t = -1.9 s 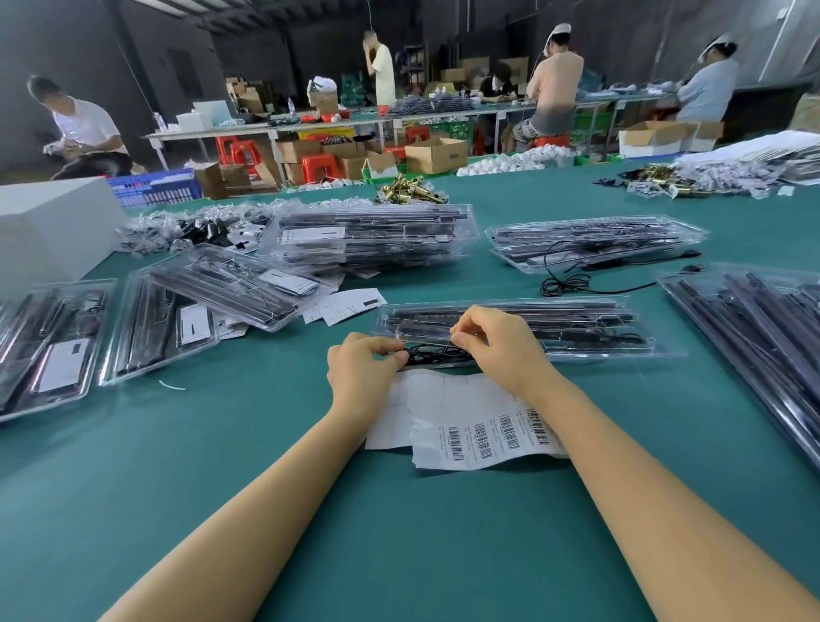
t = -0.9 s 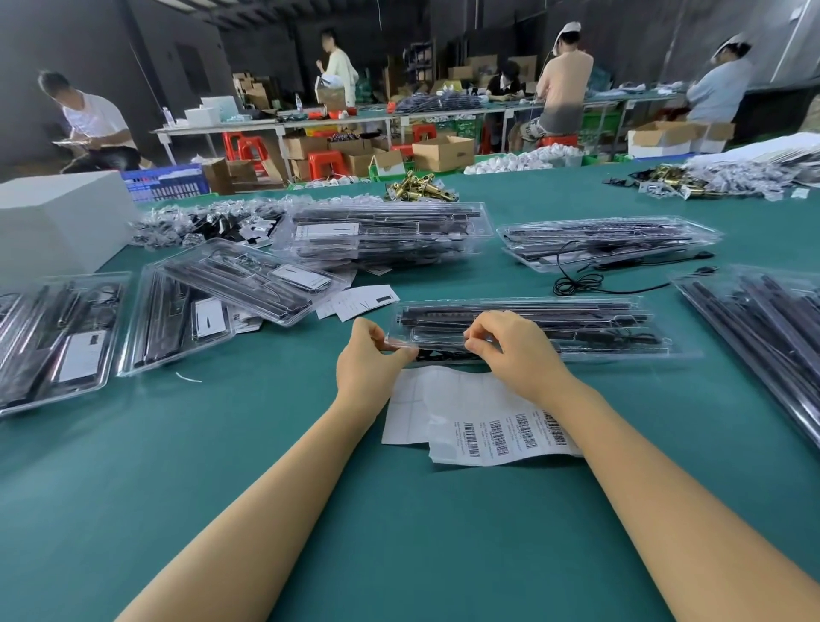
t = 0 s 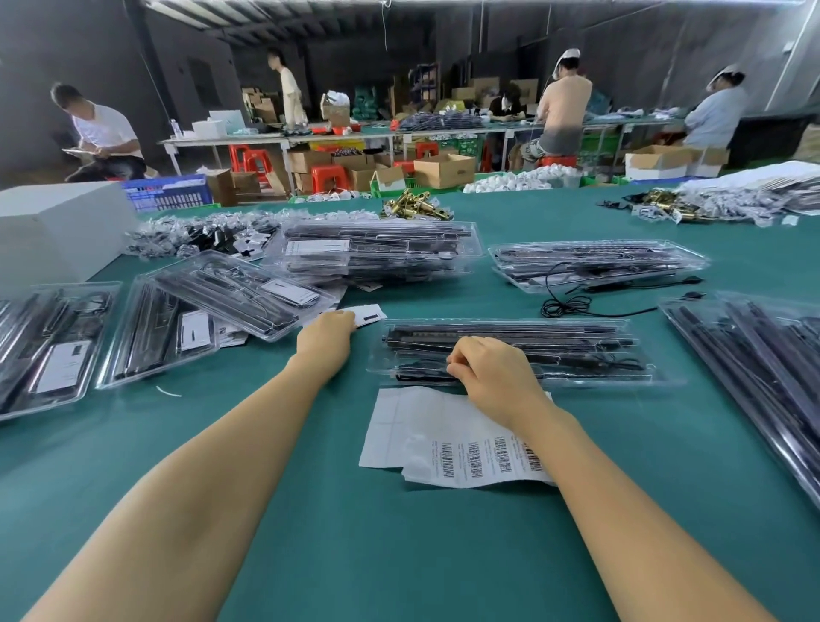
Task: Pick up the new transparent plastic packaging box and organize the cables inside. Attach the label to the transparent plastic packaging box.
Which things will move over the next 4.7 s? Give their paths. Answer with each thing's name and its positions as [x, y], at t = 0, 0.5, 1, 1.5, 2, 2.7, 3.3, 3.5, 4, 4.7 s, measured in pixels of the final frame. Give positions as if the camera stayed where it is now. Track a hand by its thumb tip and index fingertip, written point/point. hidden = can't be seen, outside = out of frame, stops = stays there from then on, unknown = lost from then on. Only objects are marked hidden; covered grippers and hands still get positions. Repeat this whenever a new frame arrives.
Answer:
small white product card: [363, 315] [344, 324] [348, 337] [341, 336] [345, 330] [411, 372] [421, 371] [425, 370] [435, 368] [428, 369]
left hand: [338, 327]/[343, 327] [316, 335]/[318, 341] [326, 353]/[331, 352] [320, 352]/[327, 349] [321, 349]/[327, 344] [360, 384]/[376, 390] [399, 382]/[425, 361] [409, 397]/[440, 360] [413, 407]/[447, 365] [414, 398]/[429, 364]
right hand: [448, 359]/[454, 363] [446, 362]/[453, 365] [417, 375]/[425, 354] [423, 367]/[426, 358] [437, 383]/[443, 382] [437, 337]/[433, 344] [432, 359]/[436, 369] [434, 361]/[436, 368] [449, 370]/[455, 342] [450, 372]/[461, 353]

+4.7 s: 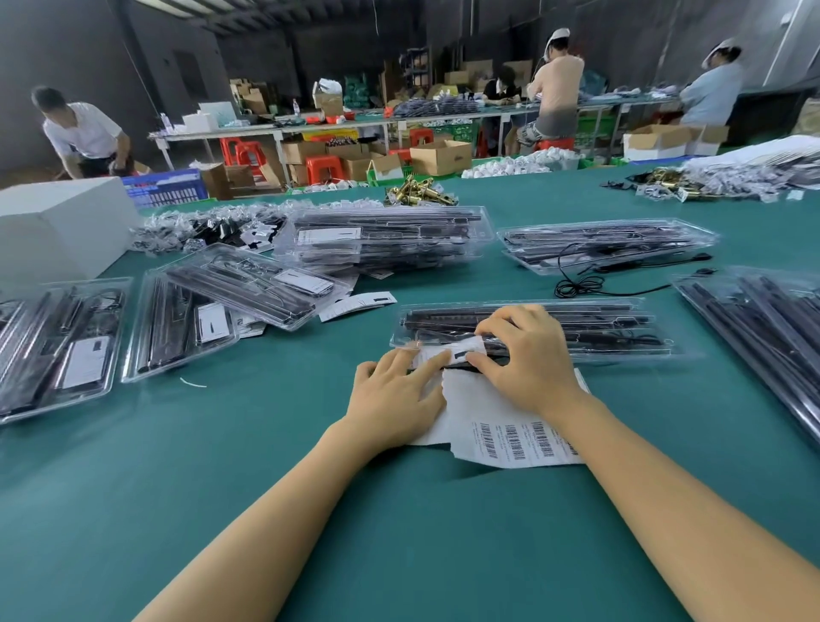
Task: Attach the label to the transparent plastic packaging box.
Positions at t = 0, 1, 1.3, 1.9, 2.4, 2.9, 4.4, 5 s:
small white product card: [451, 351] [445, 350] [448, 350] [450, 347] [470, 347] [477, 348] [451, 340] [448, 352]
left hand: [438, 381]/[449, 347] [445, 396]/[450, 353] [448, 378]/[450, 342] [443, 371]/[448, 345] [457, 373]/[431, 344] [457, 378]/[443, 352] [413, 339]/[416, 353] [410, 355]/[413, 365]
right hand: [472, 354]/[482, 334] [447, 380]/[463, 339] [456, 383]/[459, 346] [454, 378]/[450, 347] [446, 389]/[479, 341] [460, 387]/[489, 351] [486, 354]/[473, 336] [468, 359]/[474, 374]

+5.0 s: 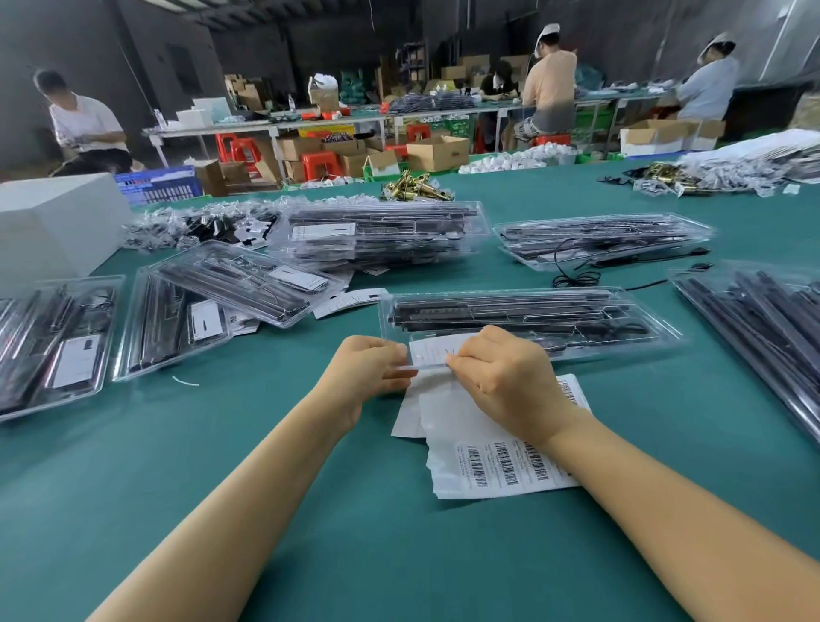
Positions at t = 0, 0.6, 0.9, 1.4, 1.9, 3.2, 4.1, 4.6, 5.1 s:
clear plastic box with black rods and cables: [528, 326] [519, 308] [516, 309] [514, 306] [511, 309] [635, 201] [450, 309] [448, 339] [447, 344]
small white product card: [443, 349] [433, 347] [432, 347] [432, 347] [430, 348] [784, 186] [570, 303] [567, 341] [565, 342]
white sheet of barcode labels: [480, 441] [480, 441] [480, 441] [480, 441] [480, 441] [480, 441] [480, 441] [480, 441] [523, 410]
small barcode sticker: [474, 466] [474, 466] [474, 466] [474, 466] [474, 466] [474, 466] [474, 466] [474, 466] [499, 424]
left hand: [405, 352]/[408, 362] [378, 338]/[388, 338] [374, 339]/[384, 342] [369, 337]/[380, 334] [371, 340]/[381, 339] [381, 308]/[391, 323] [336, 329]/[335, 317] [333, 338]/[311, 332] [451, 375]/[426, 335]
right hand: [463, 356]/[469, 371] [476, 344]/[479, 358] [482, 334]/[490, 354] [495, 325]/[500, 342] [509, 319]/[508, 329] [632, 235]/[611, 231] [482, 341]/[483, 356] [469, 359]/[506, 369] [478, 329]/[506, 357]

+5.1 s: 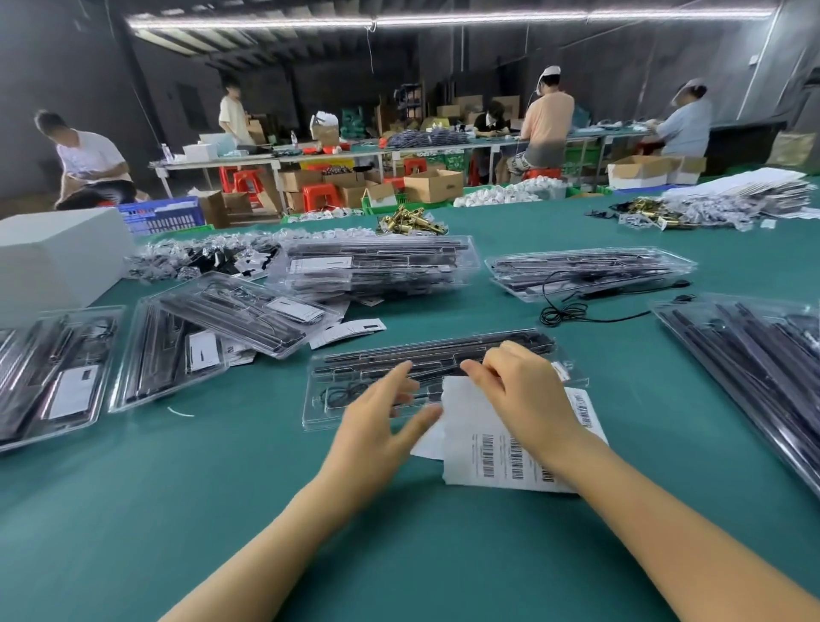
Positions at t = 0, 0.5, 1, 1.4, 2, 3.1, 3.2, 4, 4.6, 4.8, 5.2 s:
white sheet of barcode labels: [506, 442] [467, 445] [466, 458] [465, 457] [476, 454] [469, 453] stops
small barcode sticker: [486, 455] [419, 439] [419, 422] [425, 417] [435, 376] [424, 398] [425, 396] [380, 336] [346, 386] [343, 379] [348, 377]
left hand: [440, 406]/[417, 367] [409, 393]/[414, 390] [415, 410]/[415, 375] [415, 404]/[422, 394] [423, 409]/[432, 383] [416, 397]/[418, 388] [414, 395]/[419, 388] [304, 379]/[310, 364] [343, 372]/[341, 379] [339, 368]/[342, 374] [336, 370]/[342, 371]
right hand: [467, 361]/[494, 388] [429, 409]/[439, 369] [423, 411]/[426, 386] [436, 401]/[433, 392] [449, 366]/[453, 359] [439, 394]/[438, 367] [440, 391]/[440, 372] [403, 318]/[404, 314] [360, 365]/[364, 362] [364, 368]/[365, 361] [368, 365]/[372, 367]

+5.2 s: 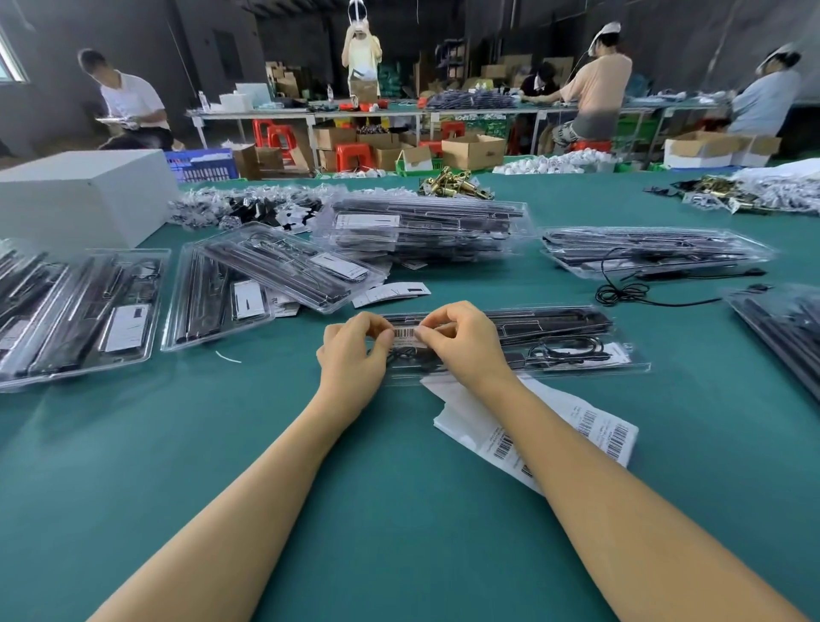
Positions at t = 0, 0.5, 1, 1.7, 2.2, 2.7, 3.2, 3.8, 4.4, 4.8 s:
clear plastic box with black rods and cables: [501, 342] [501, 342] [501, 342] [505, 342] [502, 342] [509, 330] [499, 286] [682, 223] [569, 276] [569, 260]
small white product card: [607, 355] [607, 355] [607, 355] [607, 355] [607, 355] [621, 349] [576, 309] [534, 271] [469, 299] [473, 290]
small barcode sticker: [406, 336] [407, 345] [408, 351] [409, 353] [409, 355] [421, 336] hidden hidden hidden hidden
left hand: [385, 330]/[390, 331] [388, 337]/[388, 326] [384, 342]/[385, 336] [391, 330]/[372, 321] [372, 336]/[360, 319] [372, 334]/[374, 305] [341, 288]/[359, 284] [491, 414]/[506, 392] [487, 416]/[501, 389] [485, 416]/[499, 386]
right hand: [417, 328]/[423, 329] [417, 335]/[424, 345] [420, 338]/[427, 350] [406, 334]/[443, 313] [450, 342]/[456, 316] [423, 314]/[457, 304] [480, 290]/[476, 275] [677, 231]/[651, 245] [545, 294]/[546, 297] [548, 277]/[551, 282]

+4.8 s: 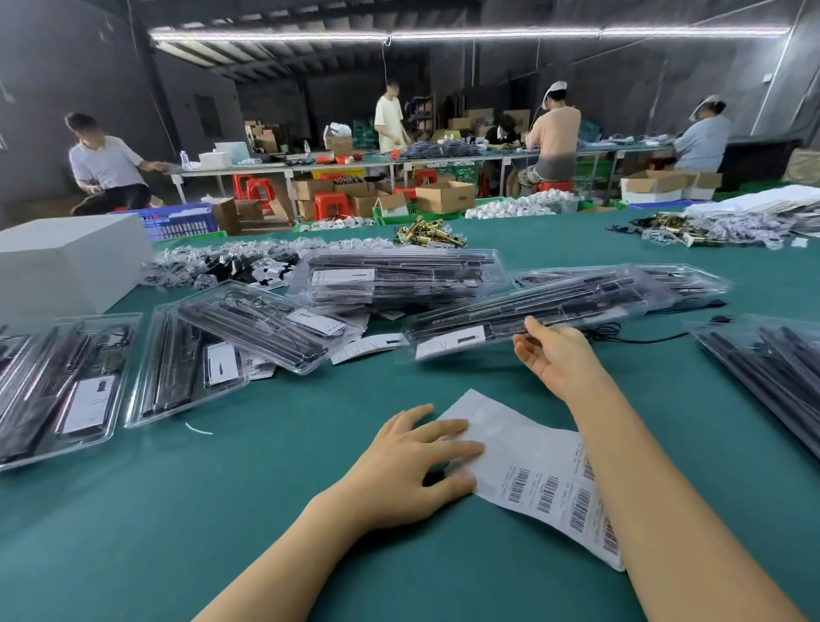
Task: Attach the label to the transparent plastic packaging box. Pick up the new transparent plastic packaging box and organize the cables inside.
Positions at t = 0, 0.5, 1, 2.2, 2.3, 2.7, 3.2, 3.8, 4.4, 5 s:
clear plastic box with black rods and cables: hidden hidden outside outside outside outside [784, 187] [479, 370] [402, 398] [431, 416]
bundled black USB cable: hidden hidden hidden outside outside outside outside [714, 440] [577, 426] [632, 544]
left hand: [471, 477]/[483, 441] [470, 476]/[482, 441] [462, 463]/[472, 435] [459, 463]/[470, 433] [460, 463]/[471, 432] [460, 463]/[471, 434] [461, 464]/[471, 431] [418, 392]/[420, 390] [323, 372]/[315, 389] [342, 365]/[346, 368]
right hand: [522, 324]/[526, 328] [521, 344]/[525, 347] [582, 320]/[590, 322] [694, 408]/[694, 374] [712, 403]/[709, 361] [746, 373]/[726, 360] [713, 165]/[715, 129] [485, 420]/[467, 374] [581, 391]/[593, 372] [487, 434]/[497, 451]

